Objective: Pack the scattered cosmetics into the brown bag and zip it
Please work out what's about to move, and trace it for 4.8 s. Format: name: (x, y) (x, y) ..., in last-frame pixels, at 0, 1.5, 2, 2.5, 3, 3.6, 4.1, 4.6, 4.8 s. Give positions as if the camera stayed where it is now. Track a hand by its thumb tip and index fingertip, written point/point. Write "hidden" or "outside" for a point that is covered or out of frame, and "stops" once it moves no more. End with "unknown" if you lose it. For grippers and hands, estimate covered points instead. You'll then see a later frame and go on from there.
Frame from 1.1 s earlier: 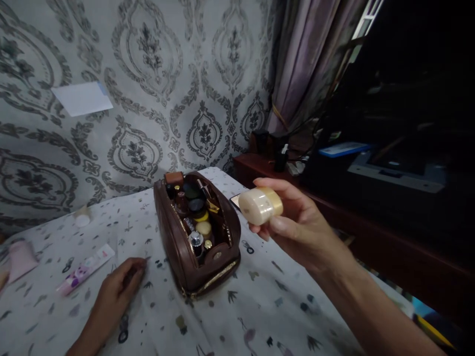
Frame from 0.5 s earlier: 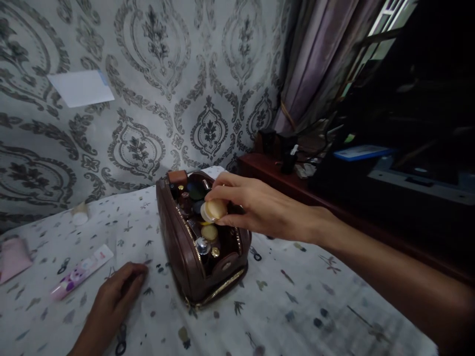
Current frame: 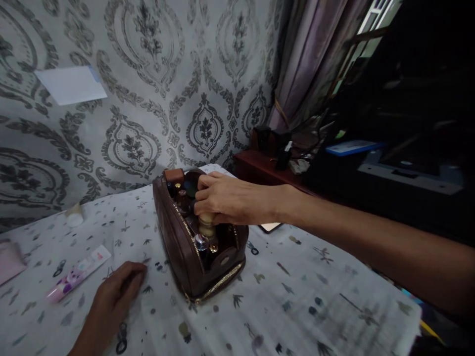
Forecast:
right hand: (205, 219)/(212, 220) (213, 223)/(205, 207) (211, 222)/(206, 207) (207, 227)/(204, 208) (200, 217)/(190, 221) (199, 215)/(201, 219) (194, 200)/(202, 207) outside outside

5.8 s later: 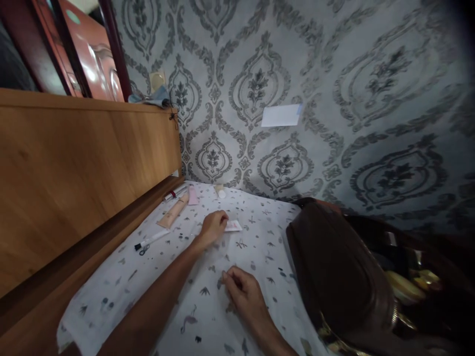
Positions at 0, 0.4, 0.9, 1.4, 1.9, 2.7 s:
white tube with black cap: (153, 238) (153, 238) (158, 234) (192, 247) (247, 286) outside
left hand: (226, 221)/(231, 222) (224, 219)/(230, 219) (159, 238)/(158, 236) (190, 258)/(186, 259) (251, 293)/(251, 305) (341, 341)/outside
right hand: (222, 271)/(229, 290) (219, 276)/(229, 296) (221, 276)/(230, 296) (224, 276)/(224, 287) (274, 277)/(263, 278) outside

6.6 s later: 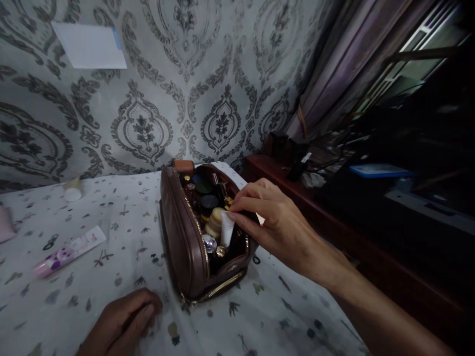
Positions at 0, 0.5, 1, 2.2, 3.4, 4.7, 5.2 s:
silver bottle with red band: outside outside outside outside outside (33, 350) (36, 342)
left hand: (154, 304)/(157, 324) (153, 305)/(156, 322) (154, 303)/(155, 326) outside/(22, 248) outside outside outside
right hand: (229, 210)/(232, 219) (233, 202)/(238, 215) (241, 199)/(245, 214) outside outside (77, 327)/(94, 304) outside/(87, 319)

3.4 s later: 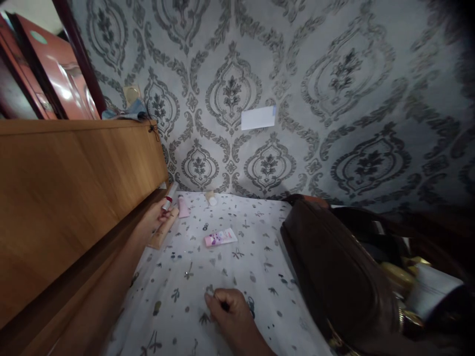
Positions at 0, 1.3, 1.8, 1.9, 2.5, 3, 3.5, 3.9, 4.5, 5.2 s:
silver bottle with red band: (168, 200) (238, 295) (234, 291) (236, 290) (239, 291) (248, 291) outside hidden outside (415, 263)
left hand: (169, 199)/(174, 205) (208, 256)/(205, 266) (209, 258)/(209, 260) (209, 258)/(208, 263) (209, 259)/(205, 267) (213, 254)/(207, 268) (315, 255)/(296, 235) (400, 268)/(374, 236) (296, 275)/(278, 255) (298, 300)/(281, 284)
right hand: (204, 291)/(217, 319) (279, 292)/(264, 286) (261, 303)/(256, 294) (260, 305)/(256, 292) (271, 293)/(261, 301) (268, 318)/(263, 294) unknown

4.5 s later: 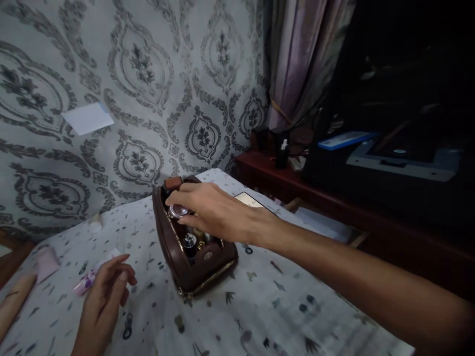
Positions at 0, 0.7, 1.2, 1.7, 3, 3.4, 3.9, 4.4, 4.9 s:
pink and white floral tube: (91, 278) (91, 278) (91, 278) (91, 278) (91, 278) (92, 272) (97, 270) (98, 276) (98, 276)
left hand: (128, 270)/(127, 257) (133, 292)/(138, 278) (137, 295)/(143, 285) (141, 296)/(147, 288) (124, 290)/(130, 284) (70, 294)/(72, 280) (75, 292)/(77, 281) (62, 289)/(66, 286) (5, 321)/(1, 316)
right hand: (182, 218)/(171, 210) (177, 224)/(167, 211) (178, 230)/(168, 222) (184, 218)/(175, 224) outside (116, 346)/(104, 343) (95, 335)/(96, 327) (94, 334)/(95, 330) (89, 337)/(93, 332)

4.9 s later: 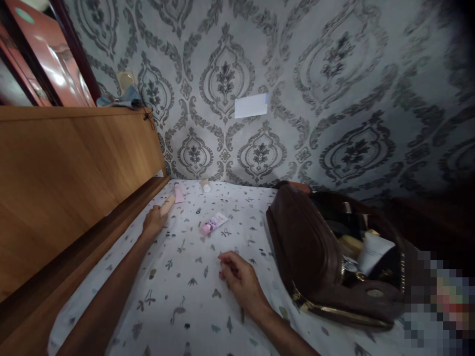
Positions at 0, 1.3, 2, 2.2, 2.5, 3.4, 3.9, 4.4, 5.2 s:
long peach tube: (163, 209) (237, 257) (234, 254) (230, 249) (232, 253) (302, 302) outside hidden hidden
left hand: (168, 214)/(165, 210) (221, 283)/(229, 286) (224, 288)/(225, 291) (225, 289)/(229, 289) (228, 289)/(230, 293) (307, 268)/(302, 249) (308, 245)/(340, 239) (349, 273)/(350, 260) outside/(456, 249)
right hand: (220, 264)/(217, 262) (255, 235)/(249, 244) (244, 247)/(238, 239) (236, 257)/(230, 246) (249, 283)/(236, 255) outside/(343, 334) unknown

